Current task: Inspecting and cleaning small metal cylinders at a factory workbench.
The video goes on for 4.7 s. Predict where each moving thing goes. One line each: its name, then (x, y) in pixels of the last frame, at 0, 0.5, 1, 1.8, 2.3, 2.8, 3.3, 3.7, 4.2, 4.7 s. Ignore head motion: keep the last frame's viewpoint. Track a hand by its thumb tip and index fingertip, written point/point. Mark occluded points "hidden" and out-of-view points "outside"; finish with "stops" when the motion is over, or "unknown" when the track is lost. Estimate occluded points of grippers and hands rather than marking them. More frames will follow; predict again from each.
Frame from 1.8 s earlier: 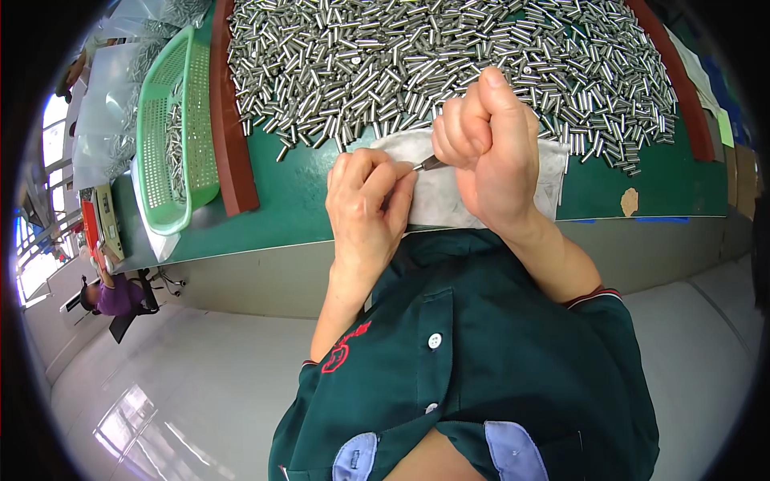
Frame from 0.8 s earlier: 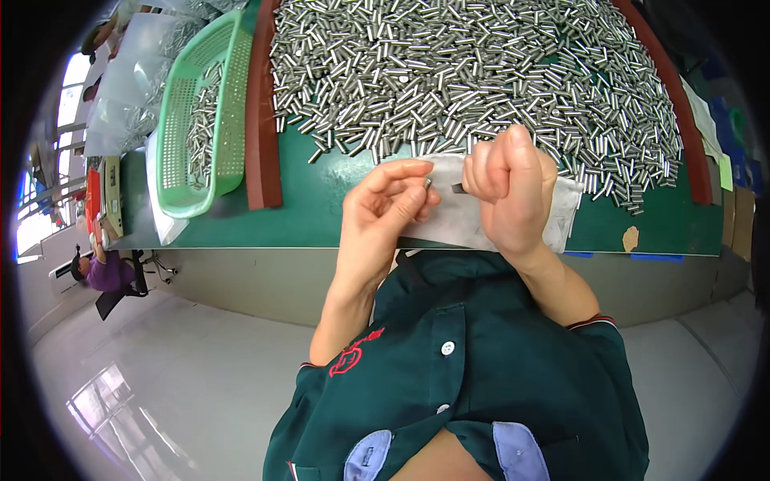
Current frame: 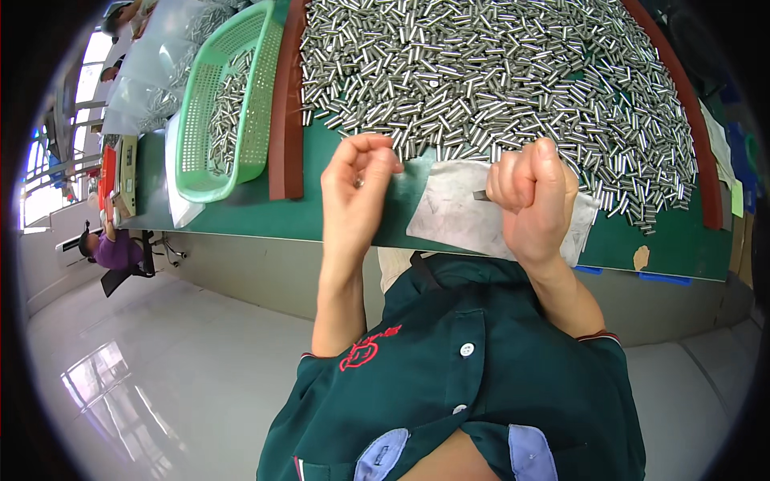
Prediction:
small metal cylinder: hidden hidden hidden (405, 166) (467, 195) (467, 198) (467, 198) (468, 198) (469, 197) hidden
left hand: (380, 153)/(380, 147) (339, 160)/(358, 129) (387, 163)/(386, 158) (398, 168)/(398, 165) (455, 201)/(453, 197) (455, 201)/(453, 199) (456, 202)/(453, 201) (456, 202)/(454, 200) (455, 201)/(455, 198) (372, 158)/(388, 165)
right hand: (544, 144)/(528, 200) (544, 141)/(535, 198) (550, 139)/(534, 194) (548, 140)/(537, 197) (567, 136)/(546, 192) (571, 135)/(550, 190) (571, 136)/(551, 191) (562, 139)/(540, 194) (530, 156)/(514, 207) (542, 154)/(522, 205)

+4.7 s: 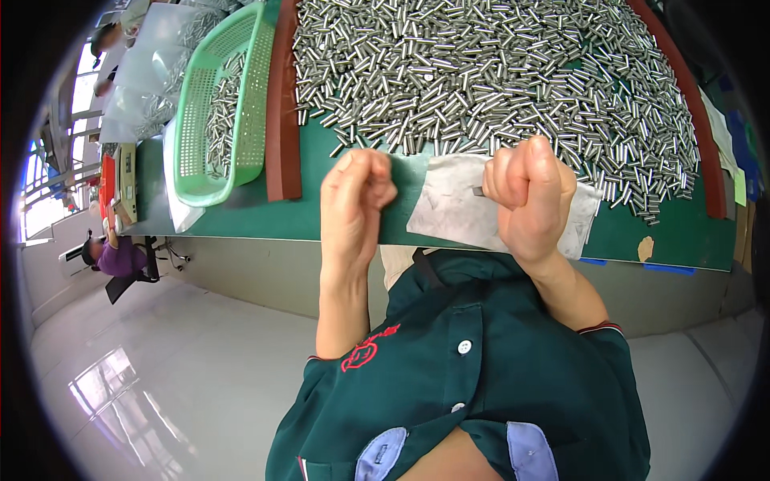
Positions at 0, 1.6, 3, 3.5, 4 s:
left hand: (367, 154)/(384, 161) (334, 150)/(361, 155) (352, 160)/(358, 152) (358, 161)/(365, 154) (334, 153)/(346, 164)

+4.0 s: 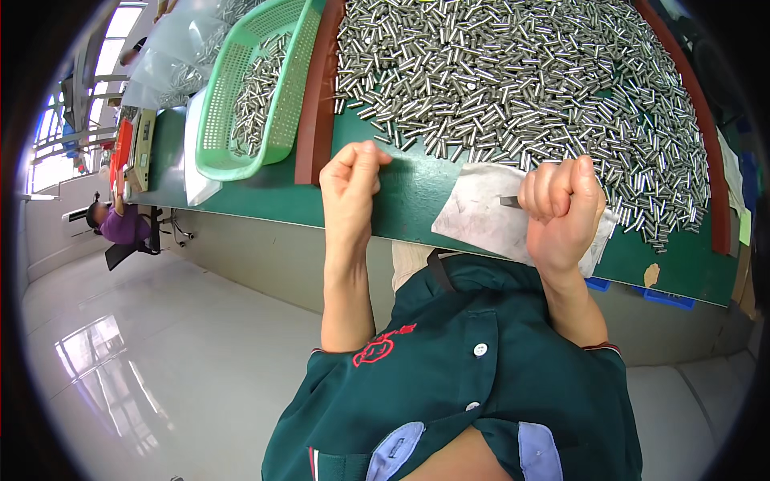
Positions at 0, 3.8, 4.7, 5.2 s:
small metal cylinder: hidden (397, 139) (396, 146) (480, 198)
left hand: (369, 146)/(380, 158) (394, 147)/(380, 152) (384, 147)/(401, 142) (473, 203)/(471, 194)

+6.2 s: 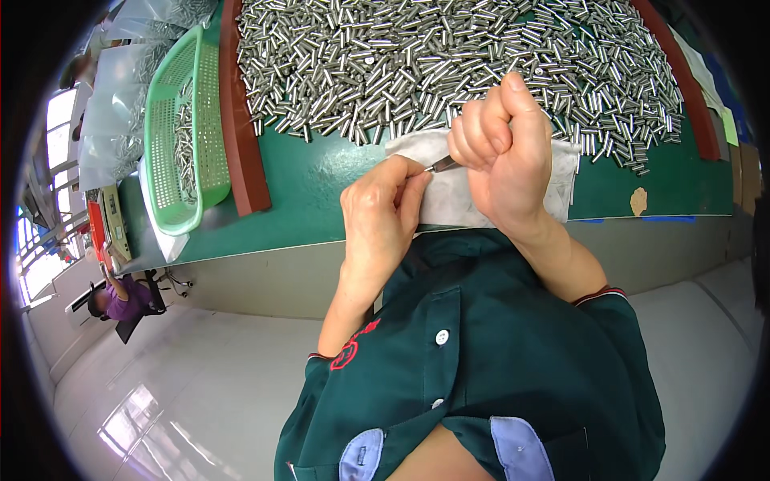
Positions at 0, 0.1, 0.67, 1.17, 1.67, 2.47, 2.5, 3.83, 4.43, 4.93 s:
small metal cylinder: hidden hidden hidden hidden (349, 119) (311, 137) (308, 138) (425, 168) (427, 168) (415, 160)
left hand: (419, 177)/(411, 180) (420, 177)/(411, 181) (410, 171)/(406, 174) (332, 144)/(357, 150) (348, 127)/(338, 128) (304, 138)/(325, 131) (299, 139)/(321, 132) (417, 176)/(408, 180) (418, 175)/(410, 181) (405, 167)/(403, 173)
right hand: (512, 78)/(502, 143) (510, 78)/(499, 144) (478, 91)/(476, 153) (486, 83)/(483, 151) unknown

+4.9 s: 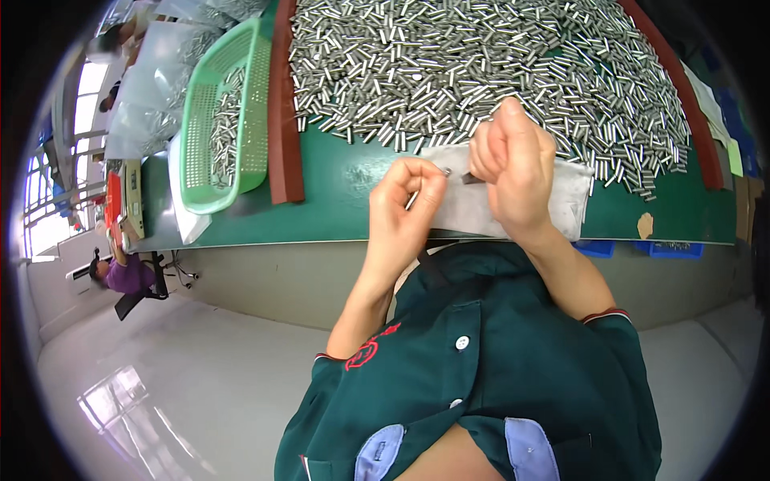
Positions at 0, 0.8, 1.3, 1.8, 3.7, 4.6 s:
small metal cylinder: hidden hidden (333, 136) (346, 146) (457, 183) (448, 179)
left hand: (437, 177)/(434, 182) (221, 135)/(203, 138) (332, 139)/(323, 145) (340, 147)/(348, 135) (446, 191)/(443, 188) (440, 182)/(442, 171)

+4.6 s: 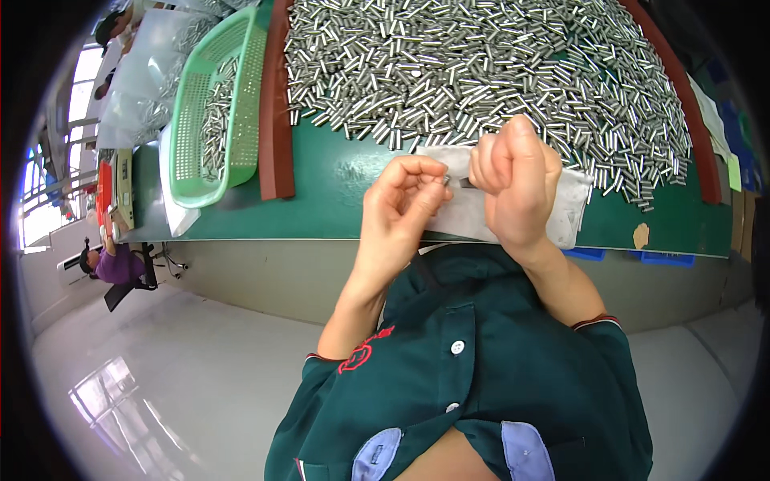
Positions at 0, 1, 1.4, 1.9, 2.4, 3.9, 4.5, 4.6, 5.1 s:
small metal cylinder: hidden (397, 140) (393, 143) (451, 183) (451, 185) hidden hidden hidden hidden
left hand: (436, 183)/(439, 172) (394, 148)/(381, 148) (388, 150)/(384, 149) (445, 193)/(436, 190) (444, 193)/(434, 186) (392, 144)/(382, 137) (379, 154)/(384, 138) (381, 153)/(391, 135) (375, 150)/(394, 137)
right hand: (516, 122)/(507, 176) (528, 118)/(514, 178) (524, 121)/(516, 181) (544, 112)/(530, 172) unknown

